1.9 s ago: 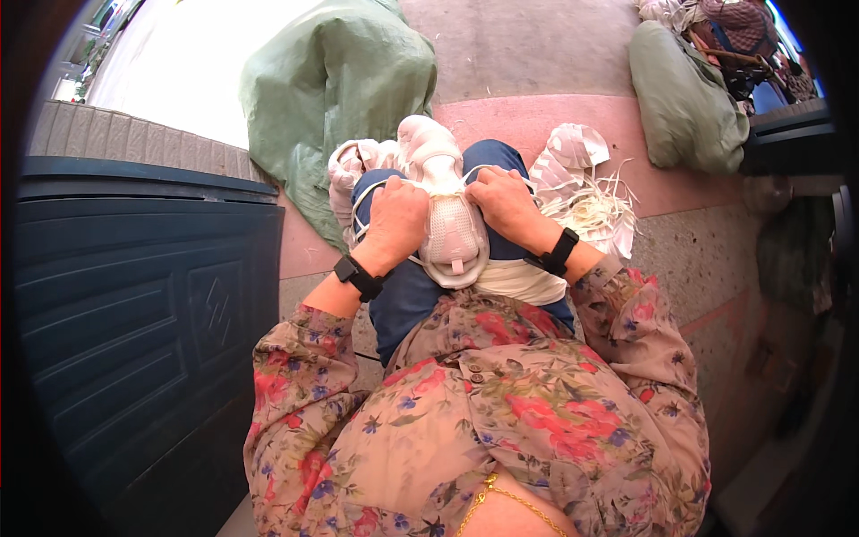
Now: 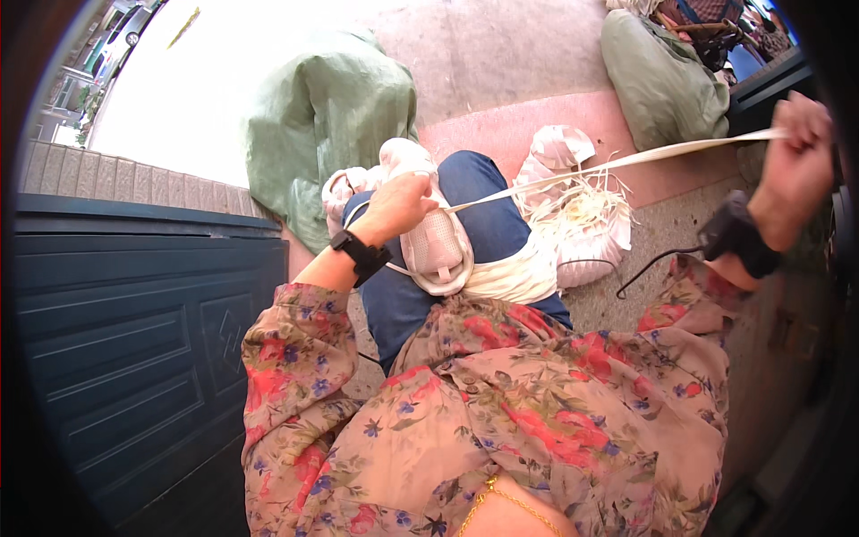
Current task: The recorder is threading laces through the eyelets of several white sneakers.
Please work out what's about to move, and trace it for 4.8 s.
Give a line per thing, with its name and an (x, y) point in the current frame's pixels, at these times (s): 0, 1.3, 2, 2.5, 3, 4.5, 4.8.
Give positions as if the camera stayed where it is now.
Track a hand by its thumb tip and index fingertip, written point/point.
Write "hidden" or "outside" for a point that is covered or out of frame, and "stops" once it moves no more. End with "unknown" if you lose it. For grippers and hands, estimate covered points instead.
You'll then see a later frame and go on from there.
white flat shoelace: (564, 177) (481, 207) (491, 186) (413, 222) (424, 220) (423, 217) (433, 213)
left hand: (434, 204)/(426, 194) (394, 223)/(394, 222) (437, 226)/(434, 228) (200, 236)/(207, 239) (341, 229)/(354, 235) (411, 247)/(399, 241) (419, 220)/(411, 211)
right hand: (776, 90)/(783, 116) (419, 234)/(420, 231) unknown

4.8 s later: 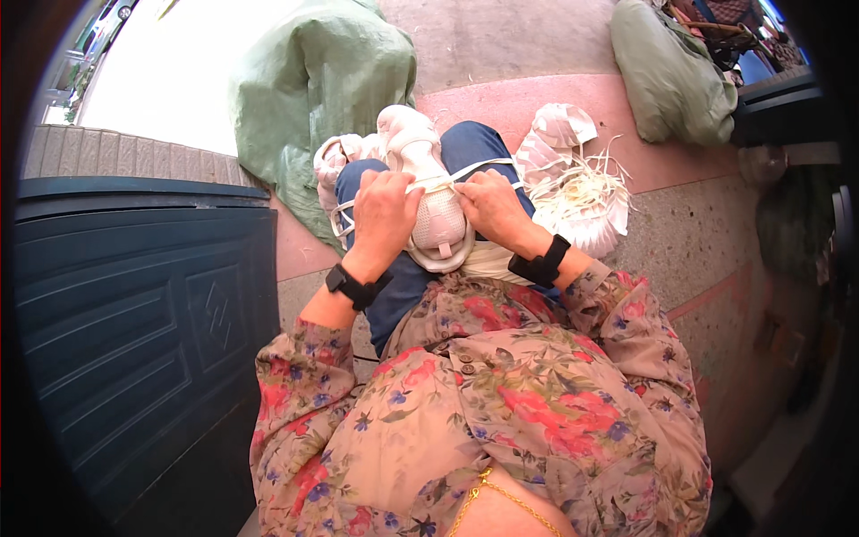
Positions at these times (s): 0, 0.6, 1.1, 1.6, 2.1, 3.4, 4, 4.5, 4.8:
white flat shoelace: (435, 184) (431, 176) (437, 198) (416, 196) (407, 193) (389, 206) (424, 189) (429, 188) (421, 189)
left hand: (420, 190)/(412, 180) (443, 159)/(435, 151) (398, 195)/(397, 190) (369, 219)/(369, 218) (354, 208)/(352, 196) (129, 184)/(136, 190) (413, 213)/(409, 211) (423, 212)/(424, 215) (431, 207)/(429, 203)
right hand: (463, 196)/(459, 190) (447, 194)/(441, 192) (597, 85)/(587, 101) (420, 220)/(426, 217) (428, 205)/(435, 213) (470, 196)/(471, 192) (480, 212)/(485, 213) (453, 207)/(450, 180) (440, 204)/(436, 178)

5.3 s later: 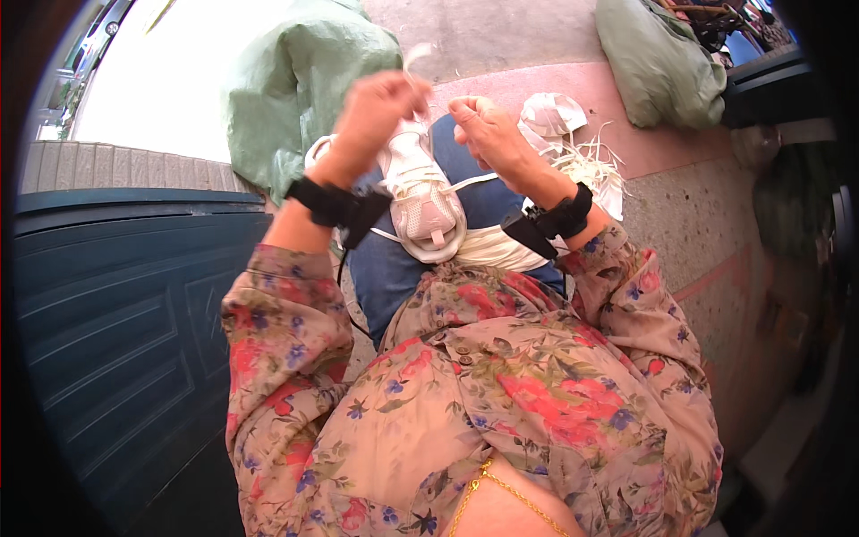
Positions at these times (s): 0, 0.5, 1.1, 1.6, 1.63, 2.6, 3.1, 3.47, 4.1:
white flat shoelace: (423, 183) (403, 165) (410, 178) (414, 178) (414, 177) (426, 196) (420, 195) (412, 192) (425, 189)
left hand: (420, 92)/(420, 95) (219, 40)/(230, 37) (396, 198)/(402, 170) (403, 199)/(407, 170) (403, 198)/(406, 169) (253, 253)/(249, 244) (370, 212)/(371, 203) (308, 175)/(322, 184) (427, 231)/(427, 219)
right hand: (460, 126)/(457, 126) (438, 190)/(439, 188) (433, 184)/(424, 172) (432, 188)/(424, 180) (431, 188)/(425, 181) (649, 61)/(653, 58) (470, 181)/(457, 169) (504, 96)/(482, 84) (477, 198)/(476, 193)

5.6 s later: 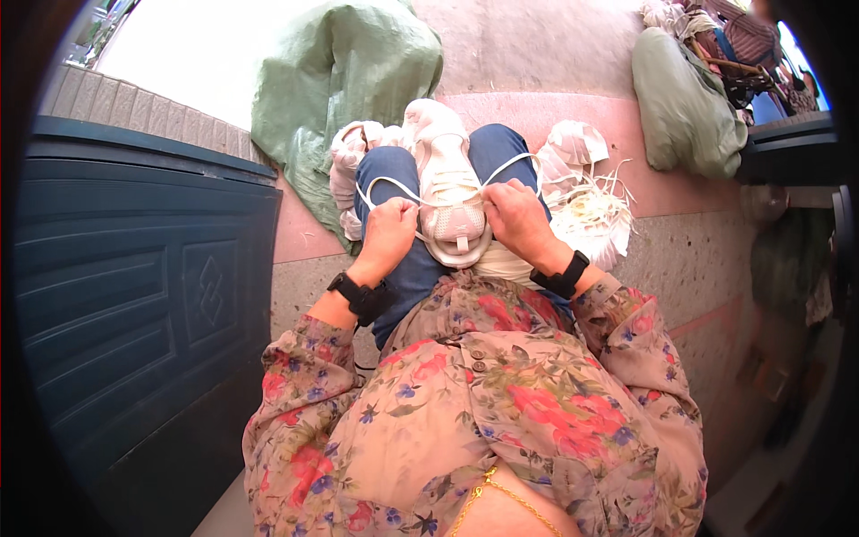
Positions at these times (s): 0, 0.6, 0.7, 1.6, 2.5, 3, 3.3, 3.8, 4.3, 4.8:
white flat shoelace: (450, 199) (449, 194) (451, 193) (441, 196) (454, 196) (457, 185) (466, 189) (453, 195) stops
left hand: (416, 211)/(416, 216) (422, 206)/(421, 203) (425, 209)/(425, 204) (424, 217)/(420, 208) (411, 187)/(420, 176) (449, 224)/(456, 214) (396, 160)/(408, 169) (394, 198)/(397, 193) (409, 222)/(411, 222) (414, 215)/(412, 216)
right hand: (490, 207)/(487, 199) (484, 207)/(483, 204) (482, 207)/(481, 203) (449, 222)/(442, 221) (535, 228)/(531, 239) (602, 102)/(566, 108) (641, 84)/(617, 89) (505, 214)/(506, 215) (490, 212)/(484, 205) (487, 209)/(499, 210)

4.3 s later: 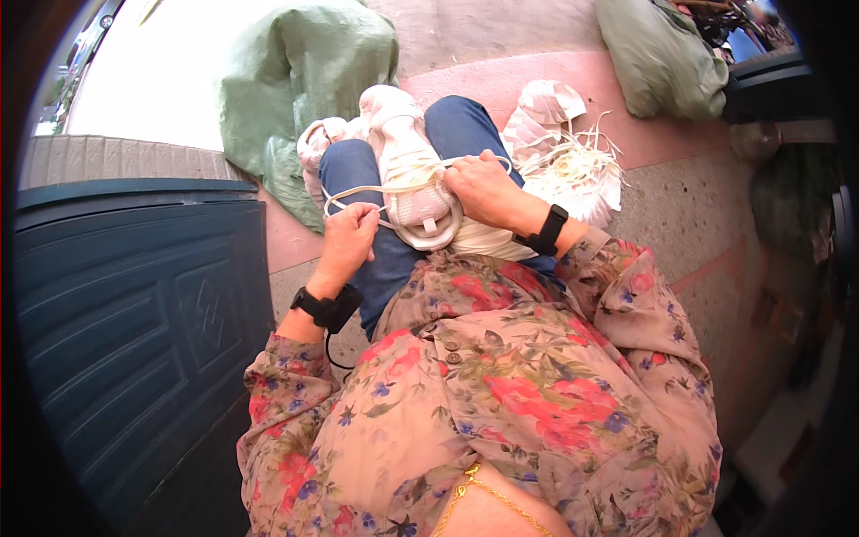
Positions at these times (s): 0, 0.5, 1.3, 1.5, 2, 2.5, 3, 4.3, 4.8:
bundle of white and pink sneaker uppers: (409, 166) (409, 167) (409, 166) (409, 163) (415, 164) (415, 164) (418, 159) (251, 134) (287, 134)
white flat shoelace: (411, 184) (415, 182) (418, 184) (418, 183) (417, 176) (409, 183) (409, 183) (266, 320) hidden
left hand: (379, 213)/(382, 213) (383, 205)/(381, 207) (397, 215)/(390, 210) (399, 218)/(399, 212) (399, 152)/(395, 149) (318, 198)/(333, 217) (336, 160)/(344, 166) unknown
right hand: (460, 189)/(453, 183) (457, 186)/(470, 186) (465, 197)/(458, 190) (462, 199)/(461, 198) (425, 148)/(422, 131) (438, 151)/(457, 130) (418, 147)/(425, 123) (416, 58)/(407, 69) (423, 59)/(388, 73)

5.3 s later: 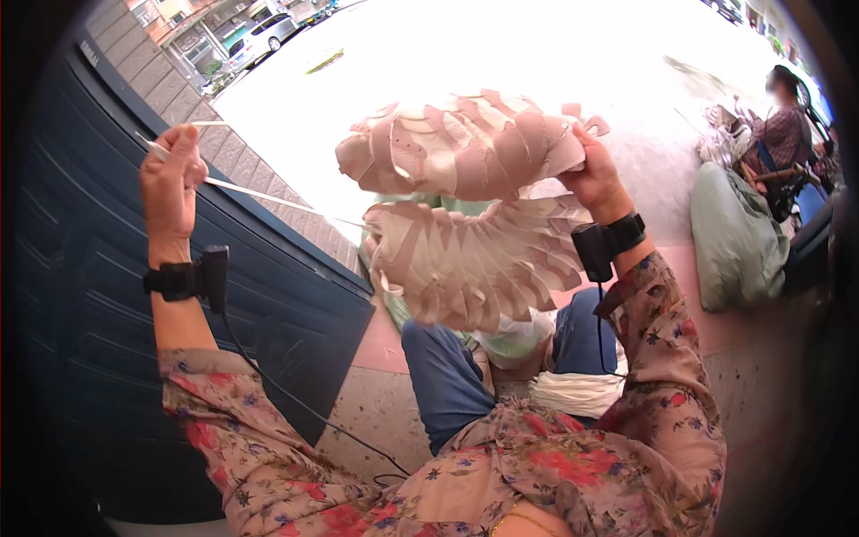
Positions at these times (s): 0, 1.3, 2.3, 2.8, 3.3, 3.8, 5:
bundle of white and pink sneaker uppers: (472, 201) (486, 261) (475, 255) (469, 250) (478, 237) (488, 241) (439, 189)
white flat shoelace: (374, 262) (397, 293) (390, 246) hidden hidden hidden hidden
left hand: (193, 132)/(197, 135) (447, 322)/(430, 315) (390, 288)/(395, 286) (436, 291)/(428, 279) (471, 251)/(460, 223) (458, 229)/(453, 218) (388, 210)/(374, 226)
right hand: (572, 127)/(544, 127) (543, 247)/(538, 248) (557, 231)/(549, 232) (528, 250)/(516, 255) (529, 252)/(521, 257) (544, 270)/(535, 277) (536, 147)/(520, 148)

